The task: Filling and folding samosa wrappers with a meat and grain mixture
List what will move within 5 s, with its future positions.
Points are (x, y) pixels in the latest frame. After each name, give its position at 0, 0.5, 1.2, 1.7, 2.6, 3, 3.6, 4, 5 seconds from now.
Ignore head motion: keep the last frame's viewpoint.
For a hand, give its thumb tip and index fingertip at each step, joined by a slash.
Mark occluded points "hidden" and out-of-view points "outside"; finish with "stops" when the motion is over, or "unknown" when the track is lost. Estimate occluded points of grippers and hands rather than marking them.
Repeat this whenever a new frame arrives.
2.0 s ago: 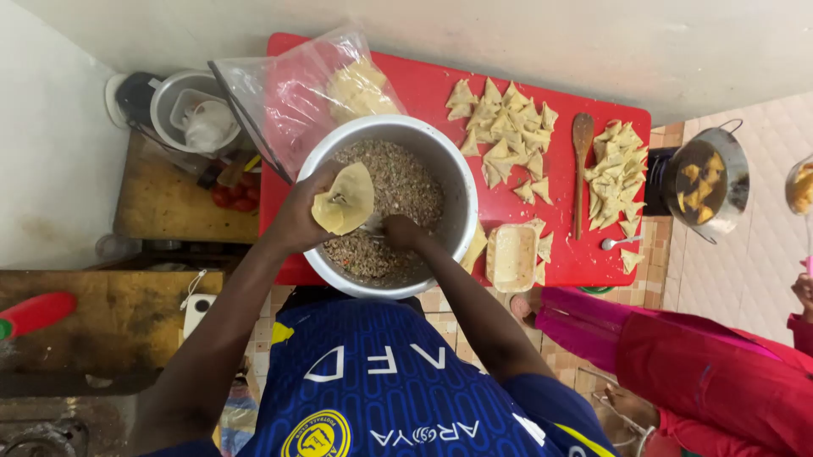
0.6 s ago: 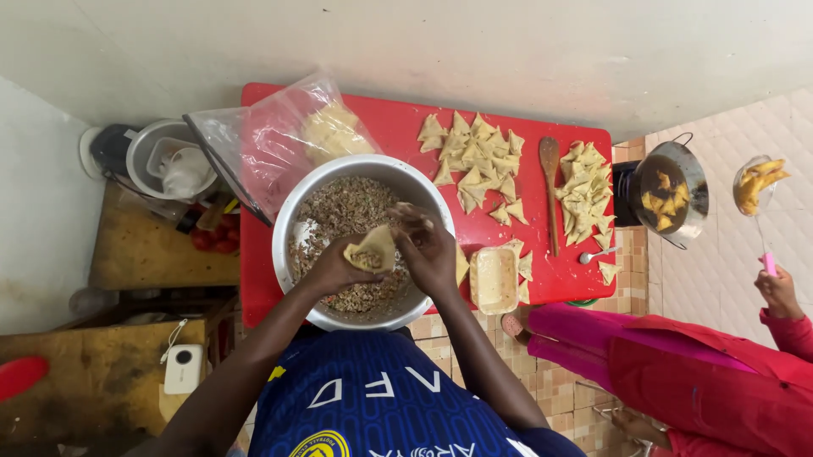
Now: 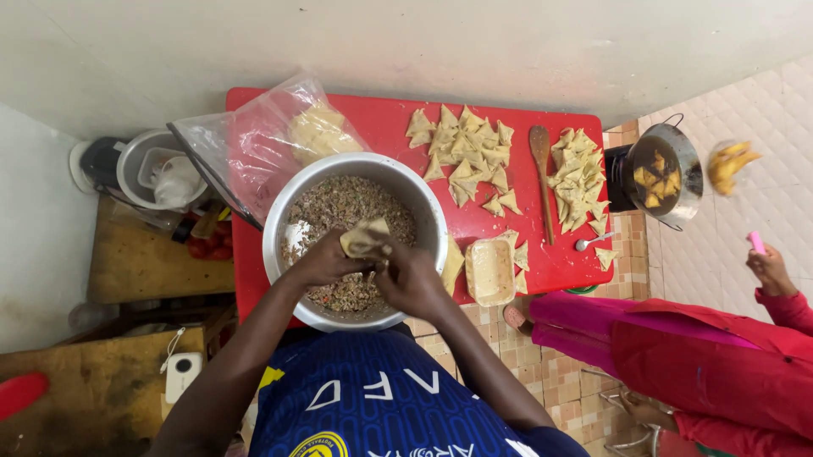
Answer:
samosa pastry wrapper: (365, 240) (378, 258) (408, 248) (413, 241) (419, 239) (452, 251) (462, 238) (457, 241) (456, 247)
left hand: (374, 269)/(378, 255) (402, 288)/(412, 257) (414, 247)/(413, 239) (426, 247)/(422, 234) (410, 244)/(413, 233) (445, 246)/(423, 206) (466, 231)/(473, 230) (466, 236)/(468, 230) (446, 238)/(453, 232)
right hand: (385, 273)/(369, 241) (392, 263)/(393, 251) (485, 280)/(491, 265) (465, 294)/(472, 285) (431, 271)/(436, 270) (440, 262)/(474, 243) (491, 294)/(506, 280) (468, 300)/(480, 280) (460, 271)/(473, 250)

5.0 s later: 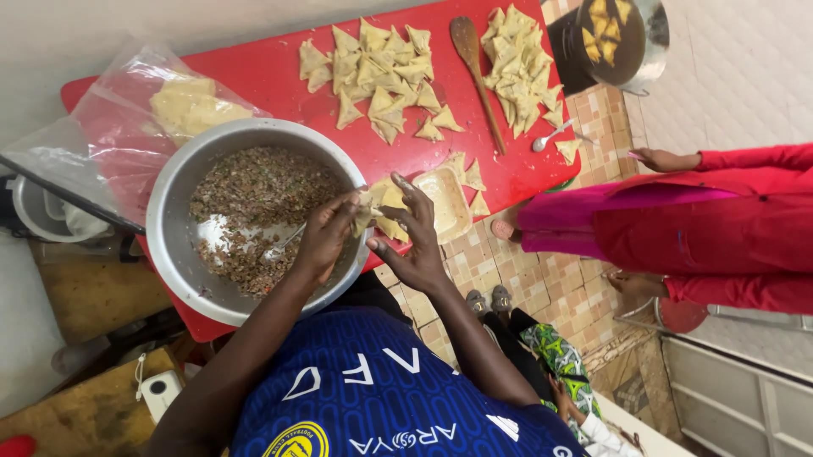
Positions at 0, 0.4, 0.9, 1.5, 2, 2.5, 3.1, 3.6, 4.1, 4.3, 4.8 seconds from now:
samosa pastry wrapper: (365, 208) (355, 215) (363, 210) (425, 137) (447, 145) stops
samosa pastry wrapper: hidden hidden hidden hidden hidden (389, 205) (388, 212) (340, 206) (302, 218) (280, 234) (217, 243)
left hand: (353, 202)/(364, 189) (341, 195)/(360, 184) (348, 188)/(365, 181) (426, 122)/(420, 132) (445, 130)/(437, 136) (311, 155)/(316, 158) (336, 218)/(344, 219) (354, 230)/(359, 191) (301, 221)/(278, 196) (284, 245)/(277, 191) (233, 269)/(205, 206)
right hand: (365, 239)/(375, 212) (357, 235)/(364, 208) (370, 229)/(380, 200) (458, 219)/(465, 209) (477, 214)/(485, 205) (401, 232)/(402, 204) (397, 194)/(398, 190) (379, 192)/(382, 166) (311, 207)/(318, 183) (286, 214)/(289, 190) (235, 198)/(249, 196)

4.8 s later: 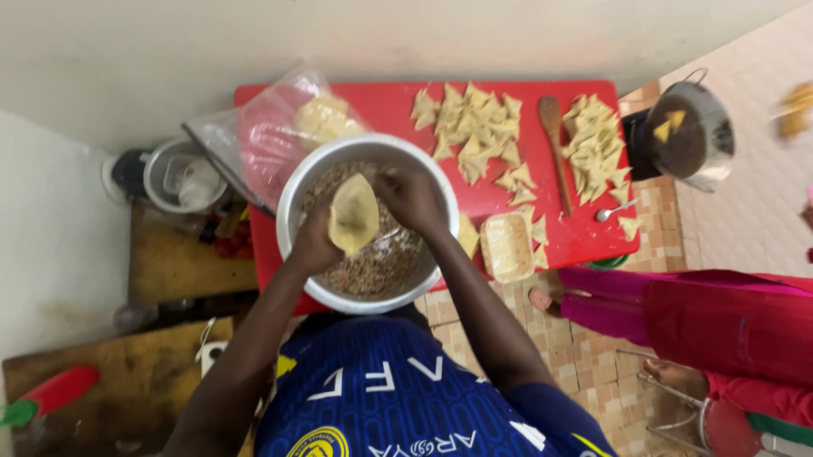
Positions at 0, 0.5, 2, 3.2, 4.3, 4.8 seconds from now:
samosa pastry wrapper: (353, 215) (307, 212) (368, 221) (406, 223) (467, 223) (450, 229)
metal filling spoon: (386, 236) (362, 229) (397, 183) (341, 225) stops
left hand: (358, 240)/(355, 183) (320, 234)/(306, 186) (379, 247)/(373, 218) (414, 200)/(428, 185) (472, 232)/(473, 216) (445, 243)/(452, 221)
right hand: (370, 185)/(378, 187) (375, 226)/(375, 216) (378, 200)/(388, 176) (415, 230)/(416, 205) (493, 276)/(499, 257) (512, 238)/(535, 243)

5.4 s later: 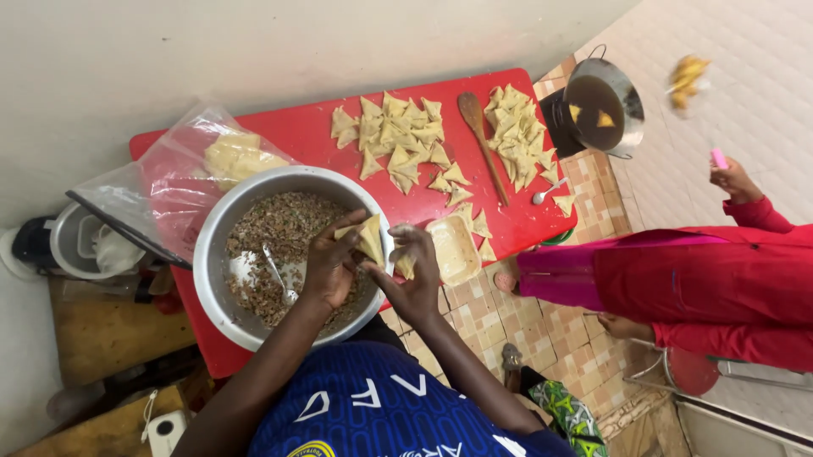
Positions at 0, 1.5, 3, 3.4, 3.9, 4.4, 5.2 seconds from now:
samosa pastry wrapper: (367, 236) (420, 195) hidden hidden hidden hidden hidden
samosa pastry wrapper: hidden hidden (272, 265) (263, 253) (261, 281) (240, 273) (223, 273)
metal filling spoon: (278, 273) (278, 273) hidden hidden hidden (290, 302) (303, 282)
left hand: (361, 230)/(361, 214) (391, 236)/(389, 218) (305, 272)/(280, 222) (285, 257)/(254, 204) (292, 290)/(277, 235) (268, 298)/(234, 240) (246, 293)/(213, 247)
right hand: (363, 265)/(389, 245) (424, 220)/(418, 207) (269, 257)/(273, 242) (273, 252)/(280, 240) (256, 244)/(250, 221) (265, 285)/(273, 281) (324, 291)/(320, 285)

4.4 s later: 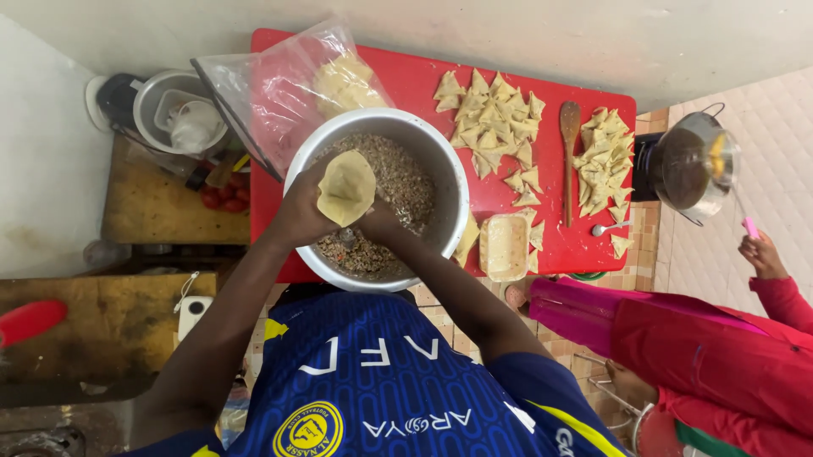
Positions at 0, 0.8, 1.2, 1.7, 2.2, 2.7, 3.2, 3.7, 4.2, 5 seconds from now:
samosa pastry wrapper: (346, 188) (328, 182) (370, 192) (365, 201) (348, 194) (369, 201) (380, 203) (385, 203) (400, 220) (455, 206)
metal filling spoon: (348, 235) (363, 222) (409, 191) (386, 223) (410, 195) (390, 225) (418, 188) hidden hidden hidden
left hand: (363, 221)/(350, 155) (342, 209)/(328, 154) (383, 216)/(383, 172) (372, 231)/(365, 172) (357, 228)/(348, 172) (374, 228)/(368, 174) (389, 236)/(385, 204) (397, 225)/(406, 208) (430, 254)/(446, 223) (457, 211)/(454, 202)
right hand: (339, 211)/(344, 209) (385, 237)/(381, 230) (417, 205)/(417, 201) (384, 228)/(388, 222) (431, 208)/(425, 214) (398, 218)/(401, 213) (409, 200)/(409, 194) (403, 228)/(390, 192) (416, 234)/(420, 223) (487, 277)/(496, 265)

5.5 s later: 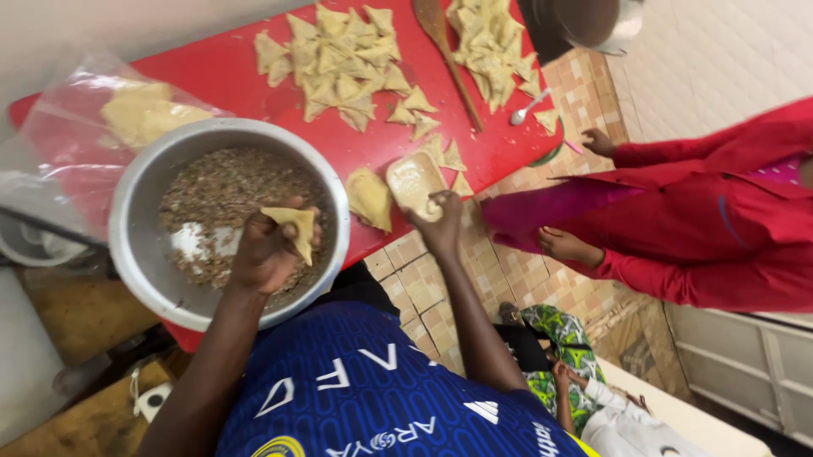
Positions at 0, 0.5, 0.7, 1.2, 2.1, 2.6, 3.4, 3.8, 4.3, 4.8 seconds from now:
samosa pastry wrapper: (295, 227) (307, 240) (282, 241) (256, 218) (365, 102) hidden hidden hidden hidden hidden
samosa pastry wrapper: hidden hidden hidden hidden (368, 194) (370, 187) (268, 249) (213, 273) (175, 259) (212, 235)
metal filling spoon: hidden hidden hidden hidden hidden hidden hidden hidden (289, 234) (240, 222)
left hand: (298, 231)/(301, 200) (320, 248)/(307, 211) (299, 250)/(284, 215) (269, 220)/(264, 194) (382, 108)/(369, 92) (330, 184)/(329, 172) (265, 240)/(237, 183) (238, 317)/(201, 241) (199, 289)/(170, 240) (236, 268)/(215, 220)
right hand: (405, 214)/(431, 209) (306, 265)/(325, 237) (291, 250)/(290, 239) (242, 255)/(241, 227) (377, 222)/(379, 200) (385, 168)/(383, 153) (258, 236)/(259, 223) (296, 241)/(289, 225) (312, 241)/(314, 233) (267, 240)/(262, 232)

